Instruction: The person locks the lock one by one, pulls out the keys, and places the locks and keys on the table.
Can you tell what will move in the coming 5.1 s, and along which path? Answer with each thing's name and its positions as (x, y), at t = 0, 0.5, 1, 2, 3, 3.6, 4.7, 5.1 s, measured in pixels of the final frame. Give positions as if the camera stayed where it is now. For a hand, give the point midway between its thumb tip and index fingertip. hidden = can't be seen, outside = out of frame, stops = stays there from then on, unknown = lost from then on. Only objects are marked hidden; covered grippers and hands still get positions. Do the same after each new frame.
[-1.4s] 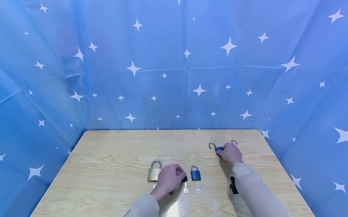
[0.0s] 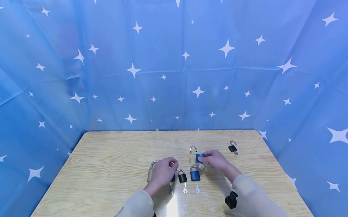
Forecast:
blue padlock: (200, 158) (191, 166) (187, 169) (186, 170) (187, 170) (188, 168) stops
silver key: (201, 166) (193, 174) (189, 179) (186, 179) (189, 179) (188, 177) stops
left hand: (182, 164) (183, 155) (186, 156) (191, 158) (192, 160) (186, 172) (193, 174) (193, 175)
right hand: (206, 159) (195, 167) (190, 171) (188, 172) (190, 171) (190, 167) stops

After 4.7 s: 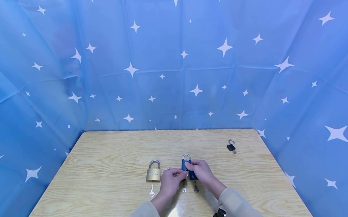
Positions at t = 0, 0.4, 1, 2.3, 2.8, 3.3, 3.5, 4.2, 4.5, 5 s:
blue padlock: (186, 165) (186, 165) (185, 164) (203, 168) (207, 172) stops
silver key: (186, 174) (186, 175) (186, 177) (205, 183) (207, 184) (207, 185) (207, 186) (208, 186) (208, 186) (209, 189)
left hand: (191, 173) (191, 174) (191, 180) (210, 189) stops
right hand: (189, 165) (189, 165) (188, 164) (210, 170) (214, 173) (216, 174) (216, 175) (221, 173) stops

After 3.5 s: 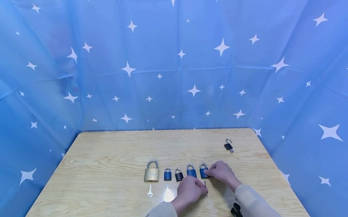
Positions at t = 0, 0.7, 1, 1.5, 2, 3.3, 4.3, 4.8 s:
small black padlock: (228, 146) (228, 146) (228, 146) (228, 146) (228, 146) (227, 146) (226, 150) (222, 153)
small silver key: (231, 151) (231, 151) (231, 151) (231, 151) (231, 151) hidden hidden (224, 159)
left hand: (211, 191) (210, 191) (210, 190) (209, 190) (200, 183) (175, 174) stops
right hand: (214, 174) (218, 172) (218, 173) (218, 173) (222, 167) (234, 146) (232, 152) (226, 155)

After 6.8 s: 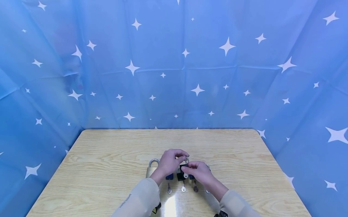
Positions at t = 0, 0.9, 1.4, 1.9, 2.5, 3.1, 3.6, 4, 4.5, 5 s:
left hand: (192, 156) (189, 159) (189, 159) (188, 162) (185, 161) (192, 172) (192, 171) (191, 172) (190, 174) (191, 179)
right hand: (187, 169) (187, 170) (188, 171) (187, 170) (187, 168) (189, 164) (188, 164) (188, 164) (187, 165) (188, 161)

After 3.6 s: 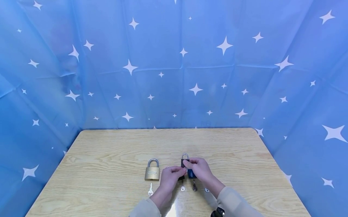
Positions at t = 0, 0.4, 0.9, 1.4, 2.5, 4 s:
small black padlock: (185, 163) (184, 164) (183, 164) (183, 162) (207, 164) (217, 172)
small silver key: (185, 171) (185, 172) (184, 173) (184, 174) (210, 186) (219, 185)
left hand: (191, 170) (190, 171) (189, 174) (190, 179) (215, 188) (225, 191)
right hand: (187, 163) (186, 163) (186, 164) (187, 161) (212, 164) (227, 174)

